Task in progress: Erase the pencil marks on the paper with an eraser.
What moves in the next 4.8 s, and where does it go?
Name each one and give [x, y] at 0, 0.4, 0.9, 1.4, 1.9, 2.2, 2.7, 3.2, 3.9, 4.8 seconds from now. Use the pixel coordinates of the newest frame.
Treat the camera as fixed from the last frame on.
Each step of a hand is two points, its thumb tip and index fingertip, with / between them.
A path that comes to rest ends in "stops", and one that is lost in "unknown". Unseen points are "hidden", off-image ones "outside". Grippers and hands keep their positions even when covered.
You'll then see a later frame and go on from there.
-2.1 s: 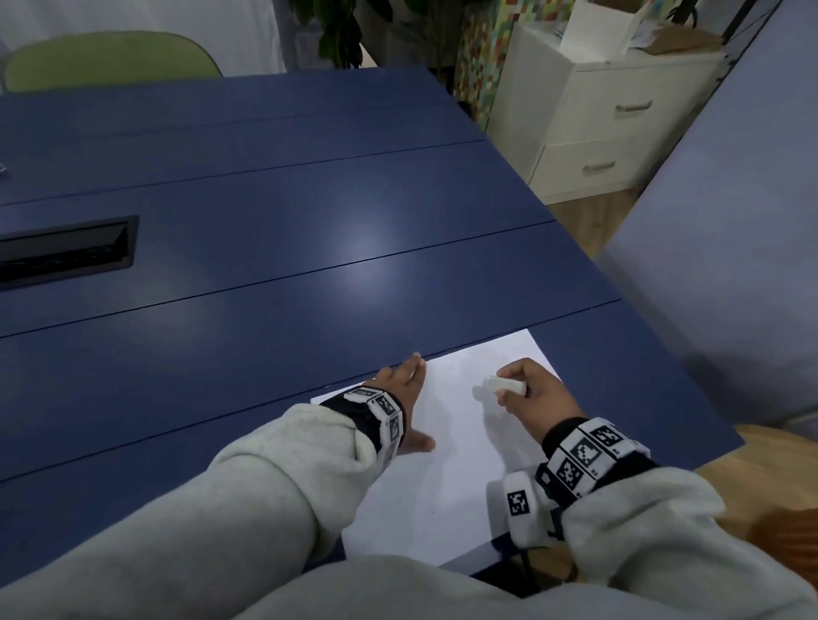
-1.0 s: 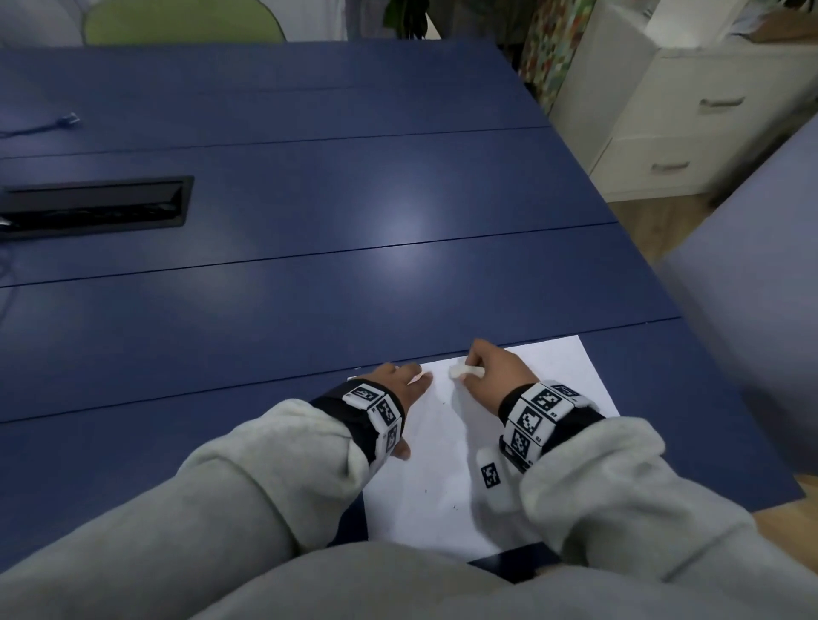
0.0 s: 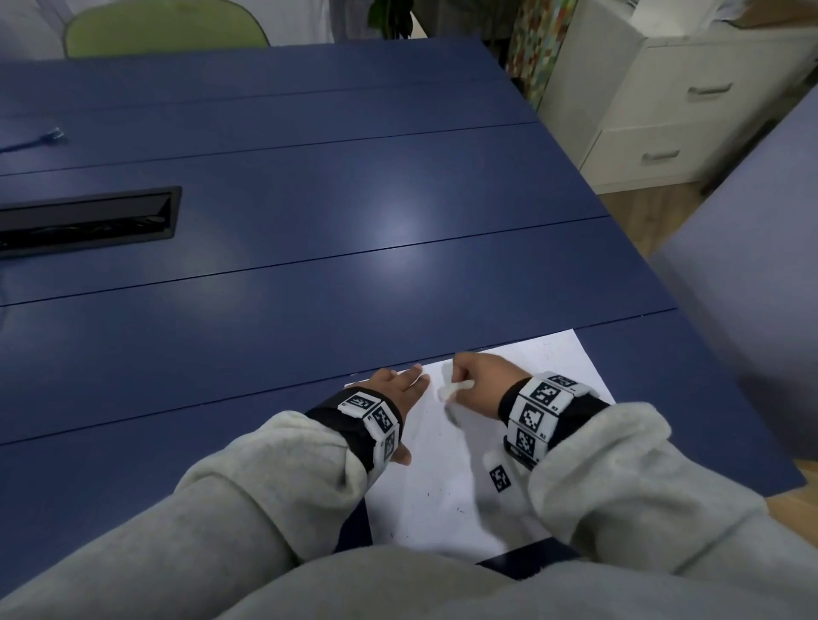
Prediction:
small white eraser: [455, 389] [460, 384] [467, 378] [464, 394] [480, 371] [465, 385] [472, 370] [471, 371] [451, 379] [477, 369]
right hand: [447, 389]/[463, 386] [454, 386]/[466, 382] [461, 378]/[472, 377] [456, 392]/[475, 391] [473, 369]/[486, 371] [457, 382]/[472, 383] [468, 369]/[478, 369] [468, 367]/[479, 370] [449, 377]/[460, 375] [477, 369]/[484, 368]

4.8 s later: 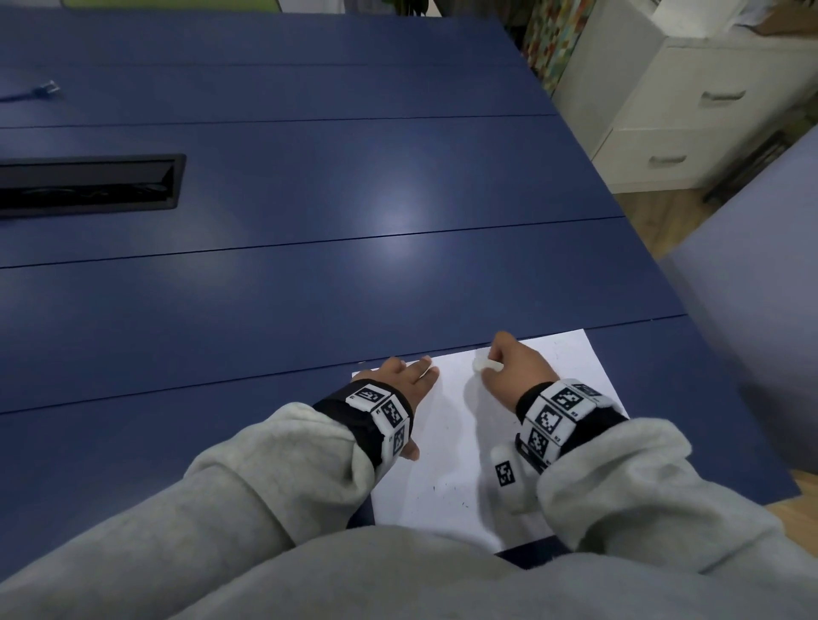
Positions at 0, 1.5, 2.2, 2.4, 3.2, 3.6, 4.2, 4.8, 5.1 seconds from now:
small white eraser: [487, 364] [464, 391] [493, 356] [469, 373] [496, 367] [485, 368] [505, 375] [558, 389] [511, 381]
white sheet of paper: [489, 430] [489, 430] [489, 430] [491, 427] [489, 434] [489, 434] [489, 434] [508, 449] [511, 449]
left hand: [410, 455]/[433, 368] [411, 456]/[434, 367] [410, 454]/[434, 367] [410, 454]/[435, 367] [409, 456]/[428, 368] [410, 453]/[426, 367] [410, 454]/[426, 366] [431, 426]/[437, 337] [403, 433]/[400, 350]
right hand: [487, 364]/[495, 364] [457, 398]/[466, 392] [492, 357]/[494, 355] [468, 375]/[469, 370] [489, 366]/[498, 366] [477, 364]/[489, 365] [500, 371]/[509, 375] [548, 395]/[567, 391] [503, 392]/[516, 384]

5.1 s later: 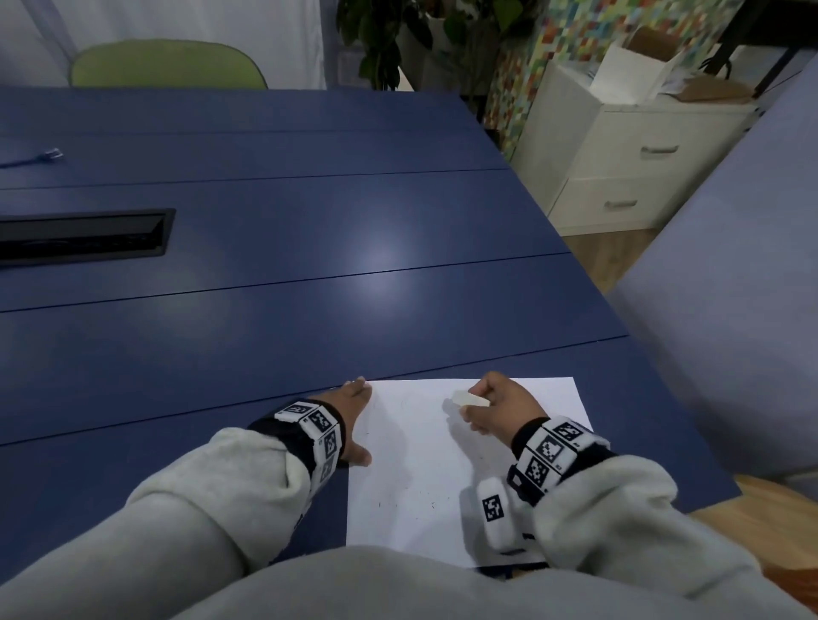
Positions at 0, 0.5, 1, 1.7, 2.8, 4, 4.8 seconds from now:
small white eraser: [469, 399] [392, 388] [387, 387] [387, 395] [398, 398] [392, 409] [395, 392]
left hand: [372, 453]/[369, 376] [372, 468]/[366, 382] stops
right hand: [463, 409]/[474, 401] [388, 390]/[394, 383] [388, 390]/[388, 387] [387, 397]/[387, 392] [397, 401]/[399, 397] [389, 410]/[396, 404] [394, 398]/[396, 391]

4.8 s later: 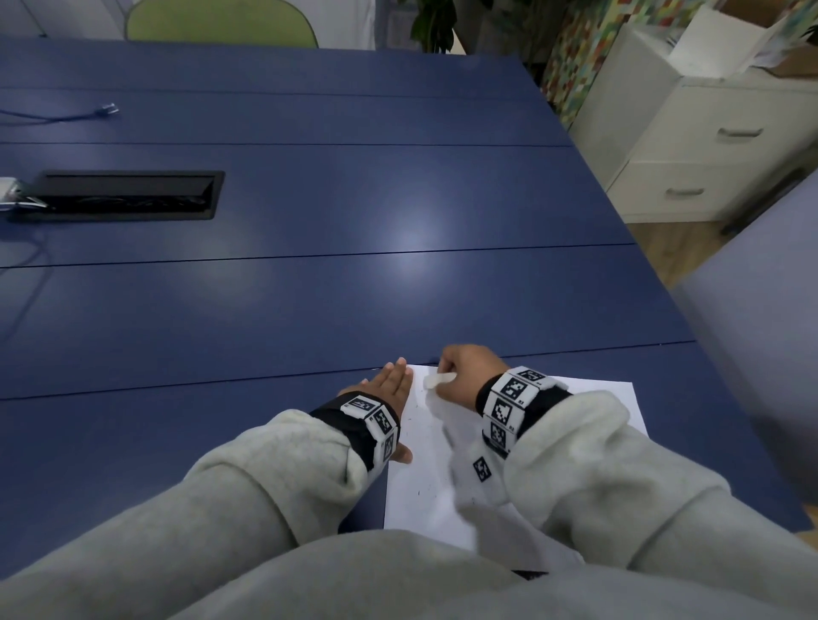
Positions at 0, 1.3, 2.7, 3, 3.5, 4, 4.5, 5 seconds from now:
small white eraser: [440, 380] [437, 396] [430, 391] [426, 392] [485, 392] [456, 397] [467, 382] [451, 403]
left hand: [409, 454]/[406, 367] [409, 454]/[406, 366] [409, 454]/[406, 367] [409, 455]/[406, 367] [415, 443]/[423, 364] [423, 459]/[431, 374] stops
right hand: [438, 385]/[440, 379] [439, 401]/[440, 394] [425, 394]/[433, 388] [421, 396]/[430, 388] [474, 390]/[489, 395] [449, 395]/[461, 392] [463, 380]/[473, 378] [444, 403]/[457, 397]

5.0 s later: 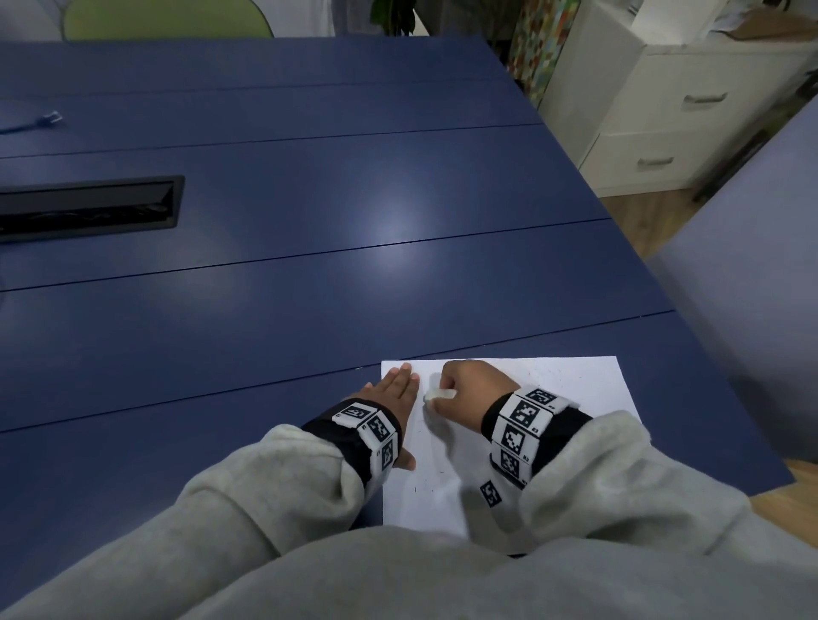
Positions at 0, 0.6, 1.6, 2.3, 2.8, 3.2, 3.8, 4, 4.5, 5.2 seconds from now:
small white eraser: [438, 395] [447, 374] [449, 389] [457, 397] [468, 388] [471, 381] [451, 401] [467, 376] [439, 397] [458, 386]
right hand: [432, 396]/[444, 388] [439, 374]/[450, 371] [442, 390]/[452, 387] [453, 393]/[461, 398] [456, 386]/[472, 391] [460, 378]/[475, 384] [438, 400]/[460, 401] [455, 373]/[472, 380] [427, 396]/[446, 399] [444, 383]/[464, 388]

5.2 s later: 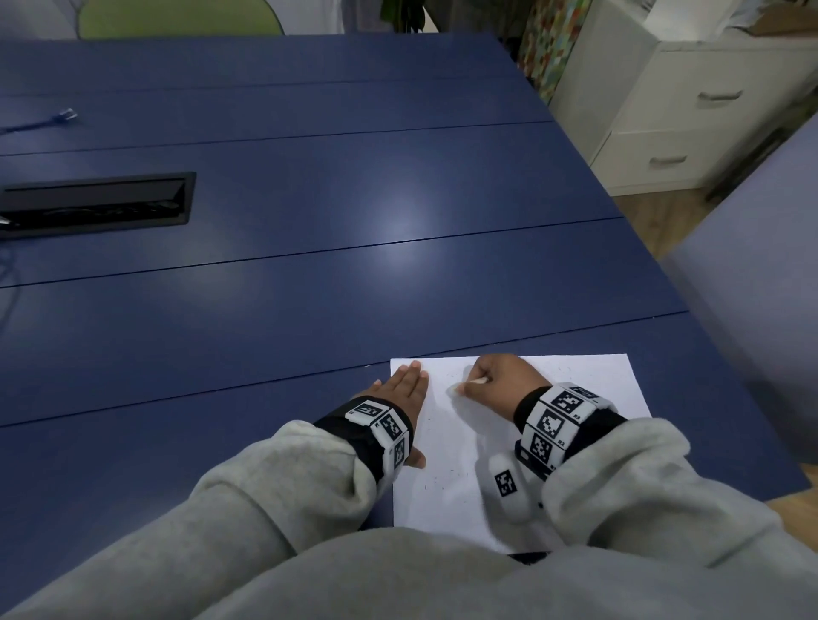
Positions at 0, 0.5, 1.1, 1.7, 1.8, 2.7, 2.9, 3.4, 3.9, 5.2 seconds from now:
small white eraser: [468, 385] [460, 400] [466, 375] [470, 364] [458, 366] [466, 361] [458, 365] [458, 365] [462, 364] [466, 363]
right hand: [453, 382]/[474, 387] [447, 397]/[468, 401] [449, 377]/[465, 379] [468, 359]/[487, 368] [456, 361]/[476, 369] [467, 357]/[485, 372] [459, 360]/[480, 373] [461, 361]/[479, 376] [465, 357]/[479, 375] [476, 357]/[477, 370]

